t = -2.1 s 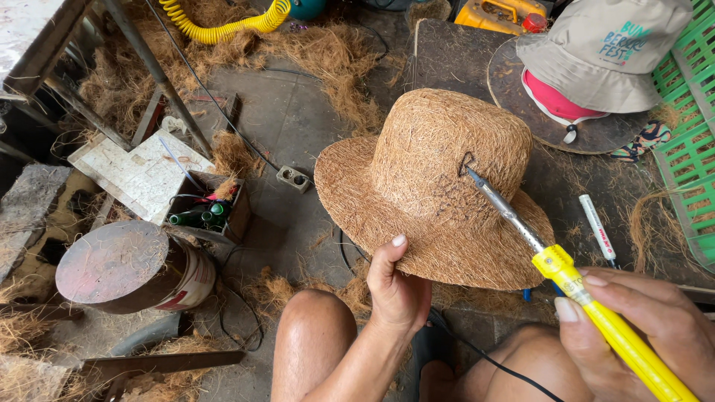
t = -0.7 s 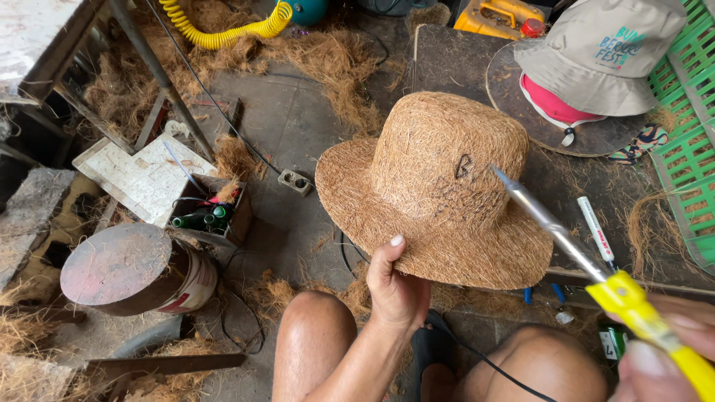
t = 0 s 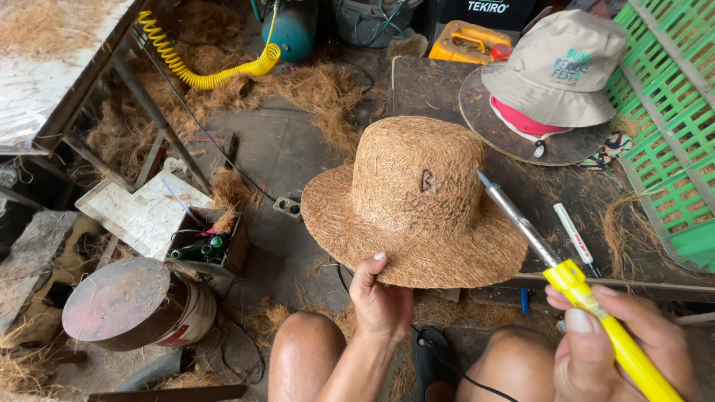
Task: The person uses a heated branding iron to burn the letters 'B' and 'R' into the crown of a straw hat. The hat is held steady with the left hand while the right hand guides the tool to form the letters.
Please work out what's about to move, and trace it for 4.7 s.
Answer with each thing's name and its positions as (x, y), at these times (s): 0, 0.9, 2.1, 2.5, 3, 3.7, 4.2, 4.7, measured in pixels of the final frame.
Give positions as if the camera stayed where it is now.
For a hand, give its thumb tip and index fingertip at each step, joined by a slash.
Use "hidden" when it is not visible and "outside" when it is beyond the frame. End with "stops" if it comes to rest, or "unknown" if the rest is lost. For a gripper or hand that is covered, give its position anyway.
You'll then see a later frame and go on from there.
yellow-handled soldering iron: (580, 293) (548, 285) (518, 276) (516, 274) (511, 275) (505, 277) stops
left hand: (383, 257)/(384, 226) (395, 260)/(398, 245) (394, 262)/(388, 270) (393, 262)/(390, 266) (393, 261)/(392, 263) (392, 262)/(392, 262) (394, 264)/(387, 273) (392, 262)/(396, 260)
right hand: (586, 307)/(592, 294) (547, 302)/(574, 290) (524, 290)/(543, 280) (519, 287)/(539, 277) (511, 288)/(536, 277) (505, 292)/(530, 281) stops

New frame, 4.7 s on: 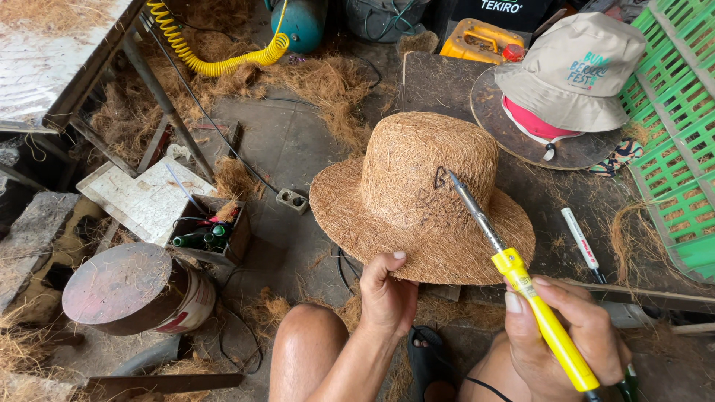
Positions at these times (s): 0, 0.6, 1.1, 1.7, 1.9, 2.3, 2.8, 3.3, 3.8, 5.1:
yellow-handled soldering iron: (520, 280) (515, 278) (513, 279) (513, 278) (512, 279) (508, 280) (509, 283) (508, 283) (506, 284) (553, 287)
right hand: (520, 297)/(545, 287) (513, 297)/(538, 287) (511, 297)/(536, 290) (508, 297)/(533, 289) (508, 295)/(531, 290) (504, 298)/(527, 292) (502, 301)/(528, 294) (501, 302)/(526, 295) (498, 301)/(520, 293) (553, 303)/(574, 285)

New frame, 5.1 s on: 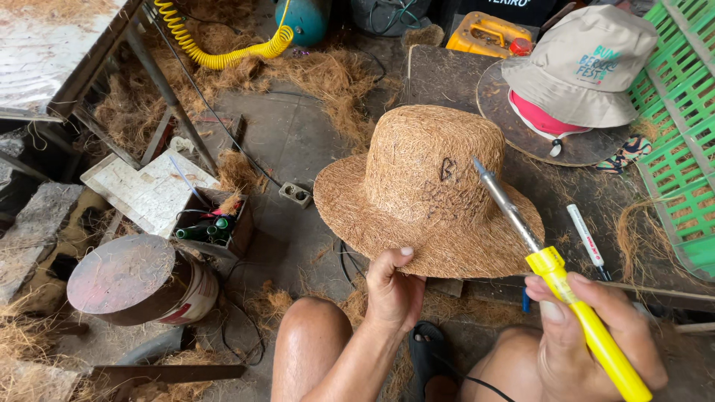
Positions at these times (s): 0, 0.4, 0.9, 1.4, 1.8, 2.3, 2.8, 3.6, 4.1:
yellow-handled soldering iron: (559, 281) (533, 278) (522, 276) (513, 277) (519, 280) (513, 278) stops
right hand: (559, 297)/(581, 280) (530, 288)/(550, 278) (517, 288)/(537, 277) (507, 291)/(528, 280) (513, 293)/(535, 284) (507, 292)/(530, 282) (507, 294)/(530, 284) (503, 293)/(525, 280) (501, 294)/(523, 281)

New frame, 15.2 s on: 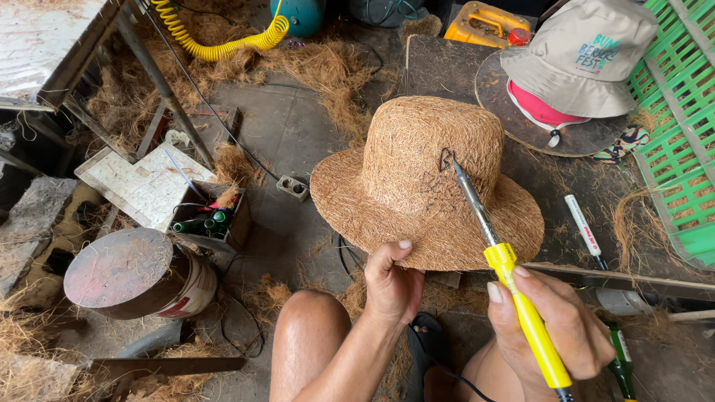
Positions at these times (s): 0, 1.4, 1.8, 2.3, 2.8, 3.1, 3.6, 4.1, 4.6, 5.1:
yellow-handled soldering iron: (508, 276) (512, 280) (512, 280) (514, 280) (537, 283) (532, 280) (531, 278) (543, 276) (546, 276) (596, 279)
left hand: (408, 249)/(411, 244) (409, 249)/(411, 248) (409, 249)/(413, 243) (409, 248)/(415, 243) (409, 248)/(417, 235) (409, 248)/(416, 241) (408, 248)/(414, 243) (406, 249)/(409, 246) (406, 248)/(409, 245) (391, 239)/(401, 207)
right hand: (500, 289)/(521, 278) (503, 293)/(523, 283) (505, 293)/(524, 283) (508, 292)/(524, 284) (535, 292)/(555, 282) (530, 290)/(548, 279) (527, 287)/(545, 275) (543, 283)/(557, 270) (544, 285)/(560, 273) (601, 297)/(628, 279)

